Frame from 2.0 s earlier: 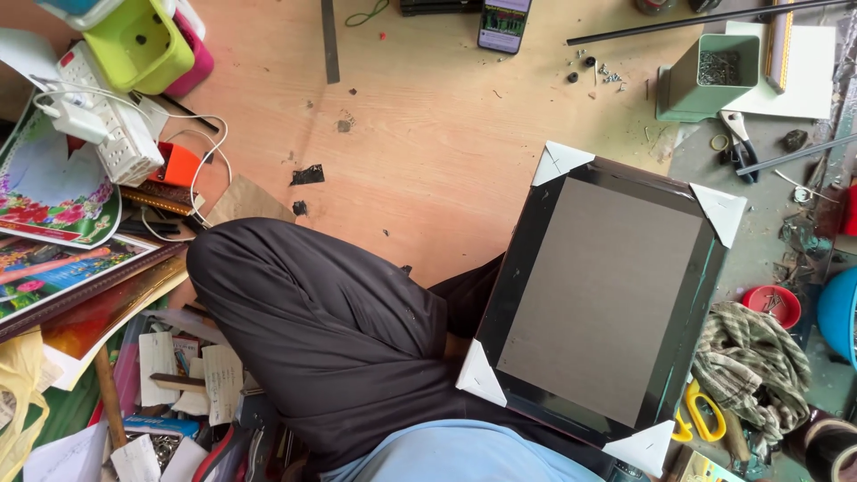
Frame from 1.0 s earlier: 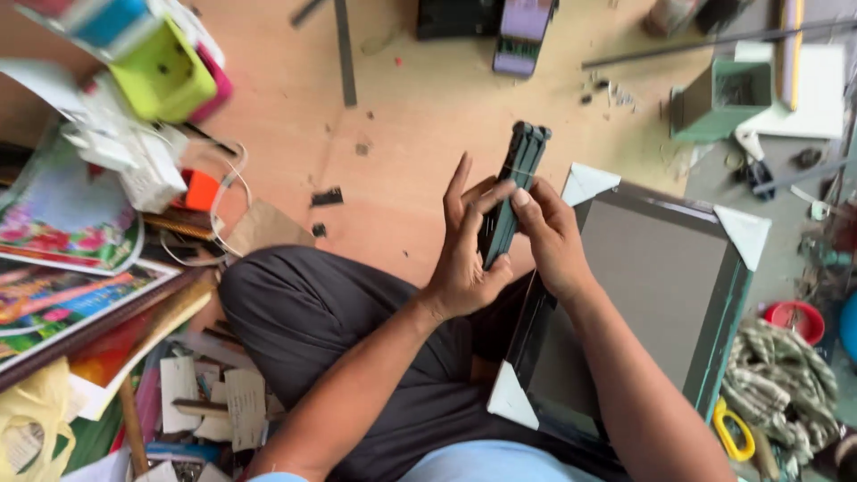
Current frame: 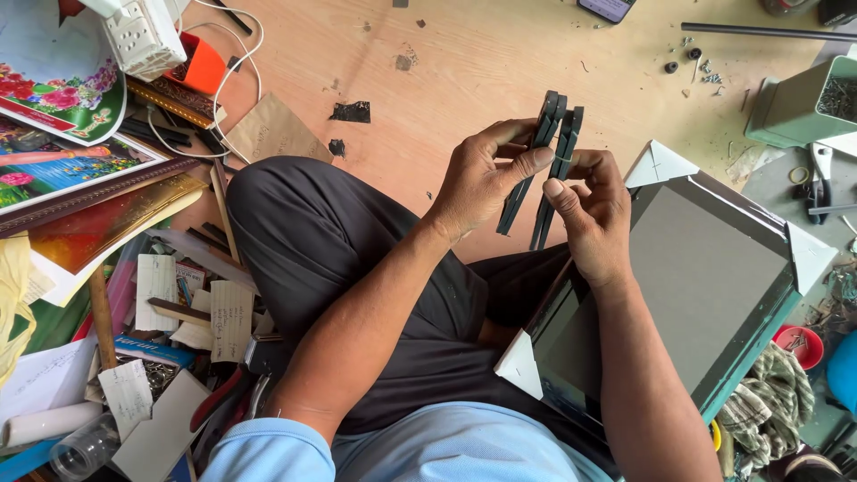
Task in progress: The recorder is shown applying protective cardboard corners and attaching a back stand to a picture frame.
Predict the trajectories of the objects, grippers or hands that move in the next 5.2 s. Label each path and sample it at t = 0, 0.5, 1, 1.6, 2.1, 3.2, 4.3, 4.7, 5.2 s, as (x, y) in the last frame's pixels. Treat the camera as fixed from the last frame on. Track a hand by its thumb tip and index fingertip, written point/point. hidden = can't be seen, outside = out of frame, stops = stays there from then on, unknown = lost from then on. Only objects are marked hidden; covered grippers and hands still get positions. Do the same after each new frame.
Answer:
bundle of black plastic stands: (532, 161) (535, 158) (543, 177) (277, 113) (294, 113) stops
black plastic back stand: (557, 177) (564, 172) (575, 131) (575, 131) (575, 131) (606, 240) (622, 384) stops
left hand: (550, 153)/(552, 131) (551, 156)/(554, 130) (552, 173)/(557, 143) (289, 96)/(265, 72) (509, 150)/(492, 102) (565, 230)/(577, 201) (585, 293)/(578, 242) (580, 288)/(570, 238) (548, 249)/(542, 215)
right hand: (549, 181)/(560, 165) (549, 180)/(566, 163) (538, 191)/(552, 168) (523, 196)/(530, 182) (556, 183)/(547, 183) (611, 270)/(652, 203) (586, 402)/(704, 374) (758, 438)/(793, 420) (772, 445)/(780, 442)

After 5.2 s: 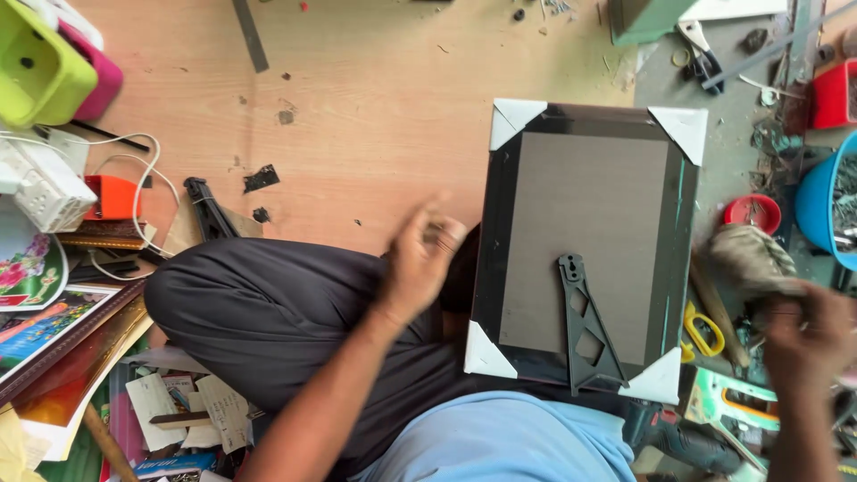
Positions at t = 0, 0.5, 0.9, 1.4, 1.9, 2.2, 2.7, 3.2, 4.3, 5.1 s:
black picture frame with white corners: (587, 250) (587, 250) (587, 250) (587, 250) (580, 230) (581, 239) stops
steel ruler: (250, 35) (250, 35) (250, 35) (250, 35) (250, 35) (250, 35) outside (234, 2) outside outside
checkered cloth rag: (757, 265) outside (690, 448) stops
yellow-handled scissors: (699, 333) (699, 333) (707, 317) (695, 320) (680, 324) stops
wooden-handled hammer: (716, 311) (716, 311) (716, 311) (733, 269) (689, 280) hidden hidden hidden hidden (670, 272)
left hand: (459, 225)/(446, 195) (435, 212)/(429, 182) (441, 216)/(435, 187) (444, 224)/(436, 196) (499, 231)/(483, 204) (381, 114)/(359, 88) (307, 67)/(251, 44) (280, 87)/(259, 94) (269, 87)/(250, 93) (219, 81)/(218, 80)
right hand: (770, 304)/(776, 298) outside (683, 341)/(700, 330) (729, 317)/(743, 305) (688, 270)/(702, 255) (711, 265)/(736, 252) (727, 303)/(752, 285) (726, 291)/(752, 284) (716, 308)/(730, 299) (757, 286)/(764, 282)

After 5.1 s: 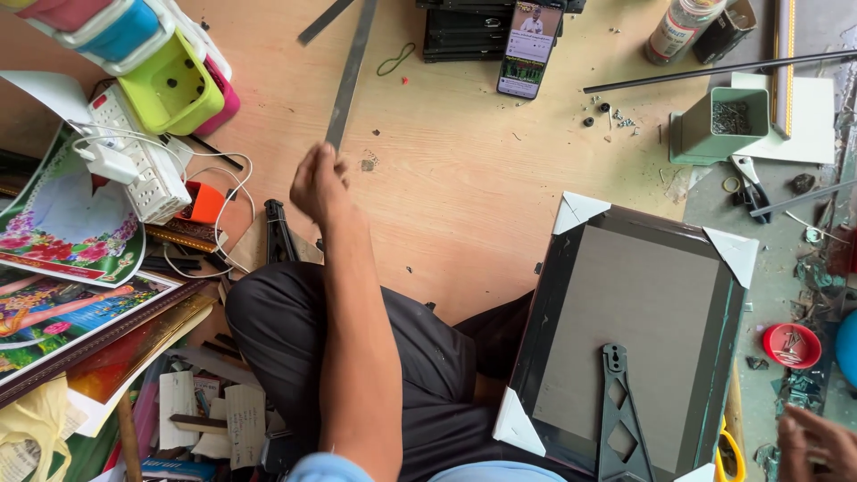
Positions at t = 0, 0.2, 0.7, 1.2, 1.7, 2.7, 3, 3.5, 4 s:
black picture frame with white corners: (625, 345) (625, 345) (625, 345) (617, 323) (617, 327) (634, 305) stops
black plastic back stand: (620, 415) (620, 415) (620, 415) (620, 415) (620, 415) (614, 393) (609, 388) (612, 371) (614, 366)
steel ruler: (351, 72) (420, 95) (684, 326) (675, 316) (671, 319) (685, 304) stops
left hand: (330, 146)/(328, 145) (394, 170)/(393, 163) (545, 279)/(547, 272) (538, 277)/(536, 259) (540, 275)/(541, 259) (588, 478)/(622, 397) (580, 465)/(619, 399) (576, 446)/(621, 384) (572, 437)/(622, 383)
right hand: (787, 423)/(794, 421) (810, 401)/(807, 395) (786, 349)/(775, 353) (774, 348)/(760, 350) (752, 343)/(735, 341) (644, 445)/(657, 438) (611, 473)/(629, 440) (632, 464)/(619, 435) (627, 460)/(617, 436)

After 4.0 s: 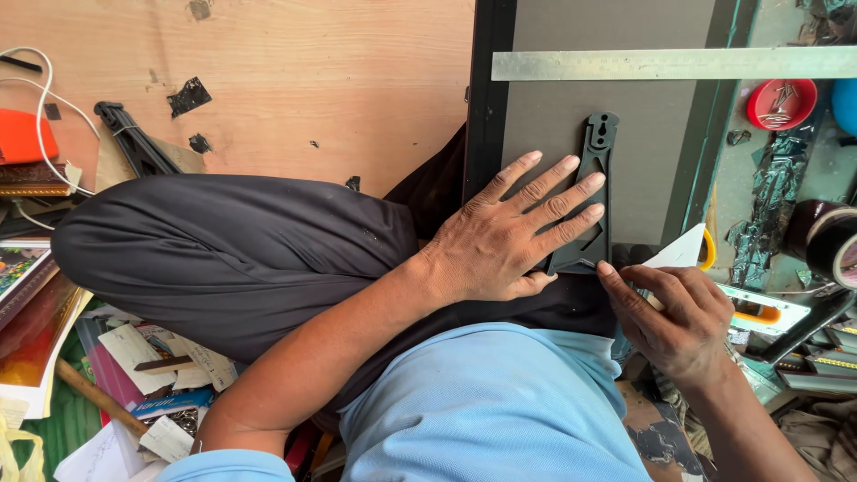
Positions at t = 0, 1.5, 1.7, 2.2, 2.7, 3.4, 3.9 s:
black plastic back stand: (589, 194) (582, 202) stops
steel ruler: (676, 64) (657, 84) (651, 97) (648, 103) (657, 93) stops
left hand: (550, 283)/(600, 212) (510, 144)/(488, 87) (508, 156)/(488, 101) (504, 164)/(482, 105) (544, 290)/(595, 197) (547, 298)/(586, 231) (545, 294)/(583, 219)
right hand: (613, 289)/(599, 270) (766, 106)/(752, 126) (766, 126)/(746, 146) (755, 125)/(739, 146) (765, 195)/(763, 193) (610, 298)/(600, 273) (607, 293)/(599, 272)

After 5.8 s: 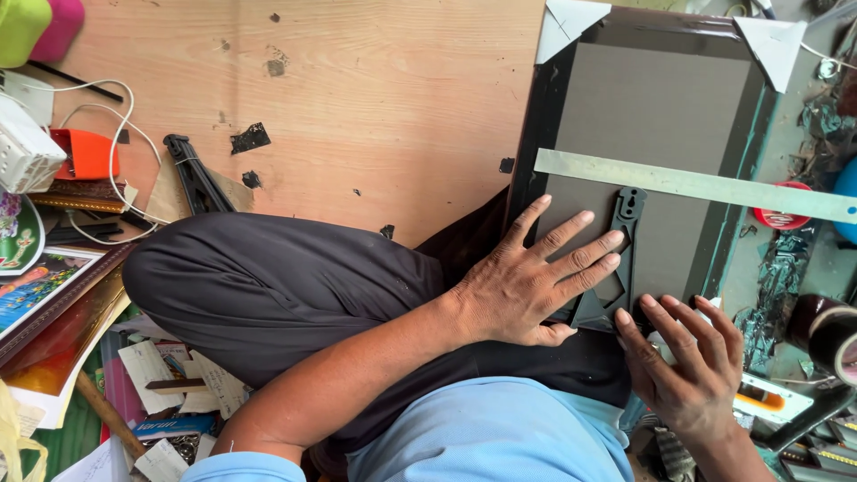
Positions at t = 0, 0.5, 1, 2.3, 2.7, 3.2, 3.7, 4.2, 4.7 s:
right hand: (631, 334)/(617, 316) (682, 316)/(686, 299) (804, 209)/(784, 223) (825, 220)/(787, 231) (754, 308)/(757, 306) (621, 353)/(614, 334) (623, 350)/(618, 335) (622, 348)/(615, 336) (619, 344)/(615, 332)

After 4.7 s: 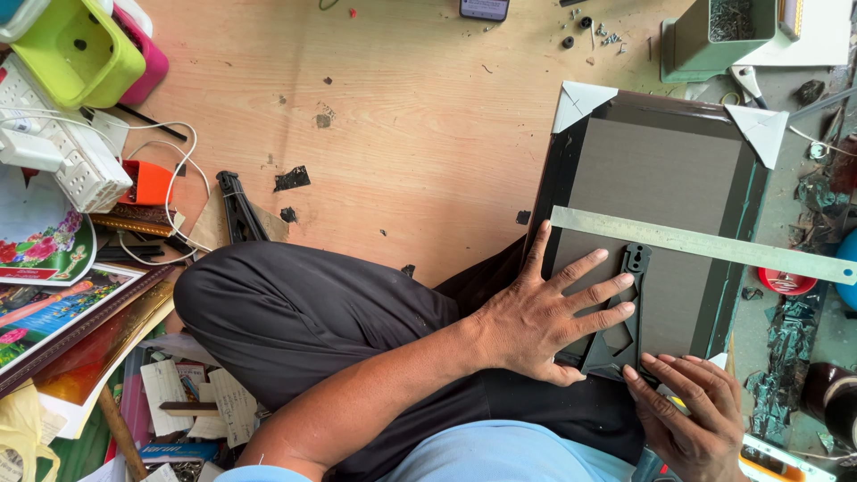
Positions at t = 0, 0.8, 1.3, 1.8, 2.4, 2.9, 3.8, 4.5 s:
left hand: (575, 386)/(627, 314) (577, 388)/(628, 315) (579, 388)/(629, 313) (577, 390)/(631, 316) (579, 390)/(630, 316) (581, 390)/(639, 317) (579, 391)/(641, 320) (586, 386)/(648, 312)
right hand: (631, 393)/(627, 380) (633, 393)/(628, 379) (632, 396)/(628, 381) (640, 396)/(630, 376) (634, 395)/(628, 381) (745, 358)/(765, 322) (808, 319)/(813, 306) (823, 178)/(850, 164)

